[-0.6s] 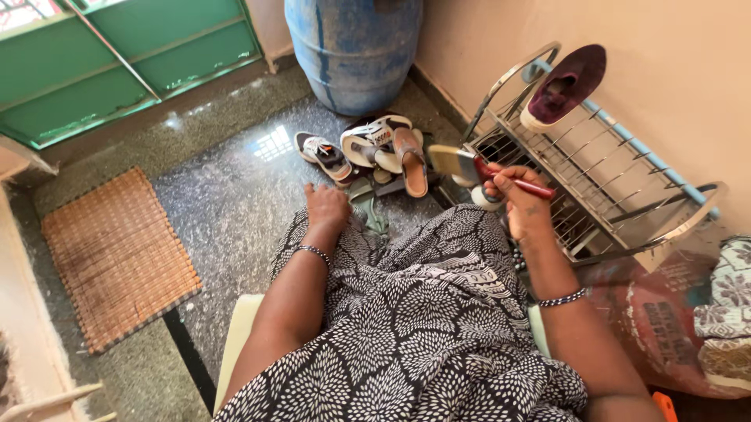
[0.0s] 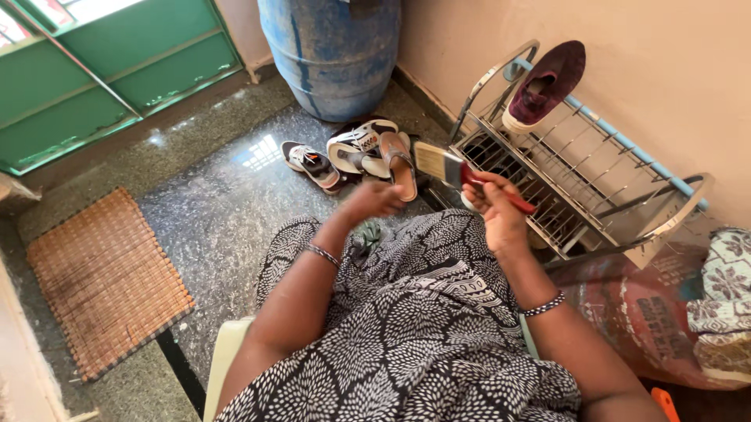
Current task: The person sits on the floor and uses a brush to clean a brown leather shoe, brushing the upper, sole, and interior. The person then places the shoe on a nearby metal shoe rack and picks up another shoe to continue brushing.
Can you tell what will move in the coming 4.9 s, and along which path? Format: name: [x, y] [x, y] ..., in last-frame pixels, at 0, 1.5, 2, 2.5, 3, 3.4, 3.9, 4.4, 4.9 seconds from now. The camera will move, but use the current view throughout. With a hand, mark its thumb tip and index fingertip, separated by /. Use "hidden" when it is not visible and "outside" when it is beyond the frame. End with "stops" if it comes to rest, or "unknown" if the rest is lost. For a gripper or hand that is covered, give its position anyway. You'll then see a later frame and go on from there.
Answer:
paint brush with red handle: [455, 171] [394, 206] [387, 194] [403, 194] [405, 197] [411, 187] [396, 193] stops
left hand: [399, 187]/[400, 197] [344, 154]/[333, 132] [455, 236]/[454, 178] [339, 172]/[302, 159] [379, 193]/[395, 183] [326, 186]/[321, 169] [392, 178]/[390, 171] [323, 159]/[318, 154] [386, 191]/[390, 180]
right hand: [490, 183]/[481, 176] [426, 226]/[417, 219] [427, 227]/[428, 215] [426, 219]/[432, 205] [428, 223]/[432, 205] [432, 216]/[436, 201] [424, 224]/[425, 201] [420, 226]/[424, 211] [416, 224]/[423, 208]

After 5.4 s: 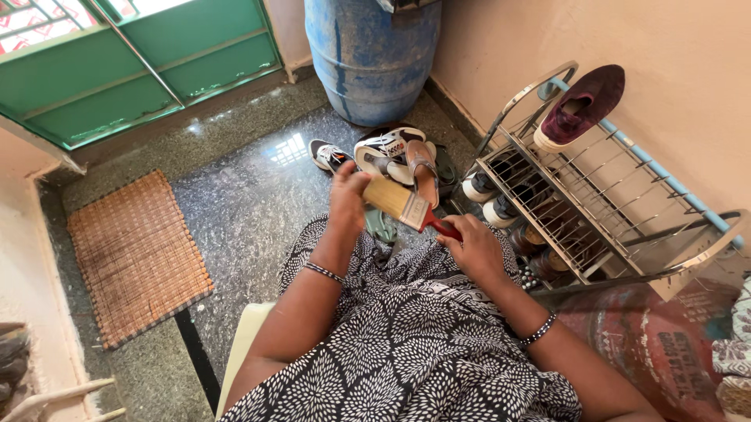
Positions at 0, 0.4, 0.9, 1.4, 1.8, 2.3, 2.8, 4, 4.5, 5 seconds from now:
paint brush with red handle: [414, 211] [434, 197] [400, 175] [480, 192] [493, 185] [501, 179] [503, 183] stops
left hand: [367, 177]/[353, 165] [404, 193]/[404, 198] [389, 179]/[397, 174] [462, 196]/[465, 192] [444, 199]/[444, 202] [592, 417]/[637, 411] [572, 411]/[635, 369] outside unknown
right hand: [438, 237]/[447, 221] [457, 229]/[465, 211] [452, 233]/[446, 213] [477, 227]/[462, 203] [511, 205]/[510, 186] [510, 198]/[513, 191] [513, 195]/[514, 191] stops

